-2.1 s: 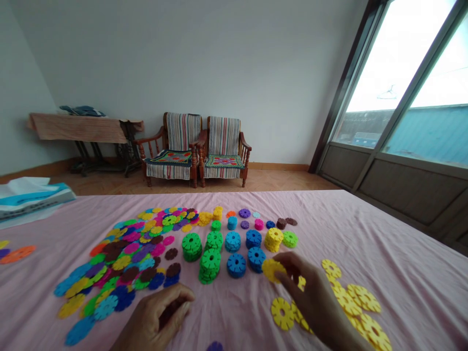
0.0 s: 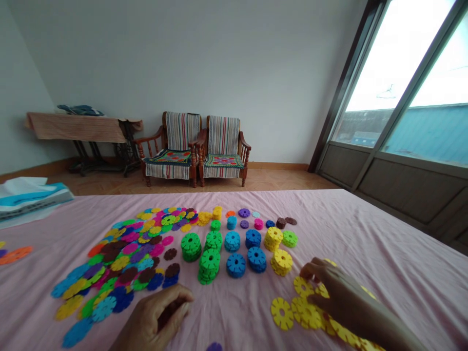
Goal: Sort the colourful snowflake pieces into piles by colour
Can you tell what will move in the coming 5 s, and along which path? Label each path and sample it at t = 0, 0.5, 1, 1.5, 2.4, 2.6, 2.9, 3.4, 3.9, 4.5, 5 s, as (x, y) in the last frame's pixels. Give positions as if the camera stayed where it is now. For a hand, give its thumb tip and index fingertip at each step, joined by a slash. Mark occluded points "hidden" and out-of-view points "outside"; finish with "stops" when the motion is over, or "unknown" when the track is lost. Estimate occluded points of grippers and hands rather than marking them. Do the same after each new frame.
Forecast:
yellow snowflake piece: (303, 286) (291, 258) (283, 256) (282, 257) hidden hidden hidden hidden hidden hidden hidden
yellow snowflake piece: (282, 312) (282, 312) (282, 312) (282, 312) (283, 253) (282, 254) (281, 255) (281, 255) hidden hidden hidden
yellow snowflake piece: (309, 316) (309, 316) (309, 316) (309, 316) (309, 316) (309, 316) (309, 316) (309, 315) (293, 257) (282, 252) (282, 254)
right hand: (318, 295)/(306, 287) (295, 253)/(300, 259) (285, 246)/(291, 253) (297, 333)/(276, 305) (286, 243)/(286, 250) (285, 246)/(287, 253) (292, 247)/(295, 253) (325, 329)/(309, 309) (295, 255)/(304, 266) (285, 245)/(290, 250) (287, 248)/(289, 254)

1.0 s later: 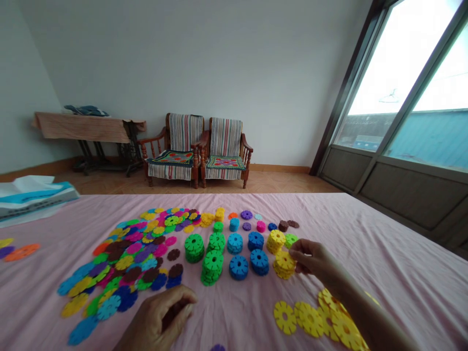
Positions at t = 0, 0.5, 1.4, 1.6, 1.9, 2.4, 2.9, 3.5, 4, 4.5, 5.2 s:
yellow snowflake piece: (284, 316) (285, 316) (286, 256) (285, 257) (284, 258) (284, 258) hidden hidden hidden hidden hidden
yellow snowflake piece: (312, 321) (312, 321) (312, 321) (312, 321) (312, 321) (313, 319) (297, 260) (285, 255) (285, 257) (286, 258) (283, 254)
right hand: (288, 249)/(294, 256) (301, 337)/(279, 308) (289, 246)/(289, 253) (288, 249)/(290, 256) (295, 250)/(298, 257) (329, 333)/(312, 313) (298, 258)/(307, 270) (288, 248)/(293, 253) (290, 251)/(292, 257) (285, 254)/(294, 242) (280, 256)/(285, 238)

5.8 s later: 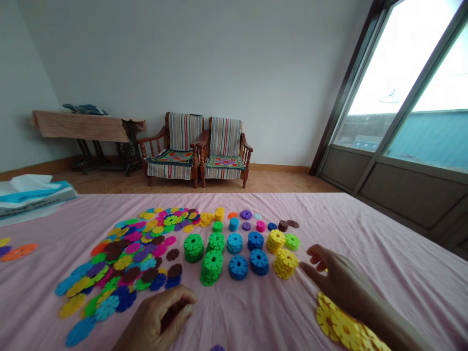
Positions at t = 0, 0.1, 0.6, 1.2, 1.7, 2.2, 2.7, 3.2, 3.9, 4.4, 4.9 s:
pile of yellow snowflake pieces: (341, 325) (341, 325) (346, 317) (333, 311) (317, 295) (315, 297) (314, 298) (314, 298) (310, 298) stops
yellow snowflake piece: (335, 272) (335, 272) (335, 272) (335, 272) (332, 270) (326, 266) (323, 267) (312, 270) hidden hidden hidden
right hand: (305, 265)/(307, 260) (319, 285)/(316, 268) (379, 348)/(351, 298) (347, 323)/(331, 293) (339, 286)/(331, 268) (337, 297)/(323, 281) (326, 273)/(315, 263) (321, 269)/(313, 266) (306, 272)/(298, 261) (304, 279)/(298, 272) (310, 278)/(305, 267)

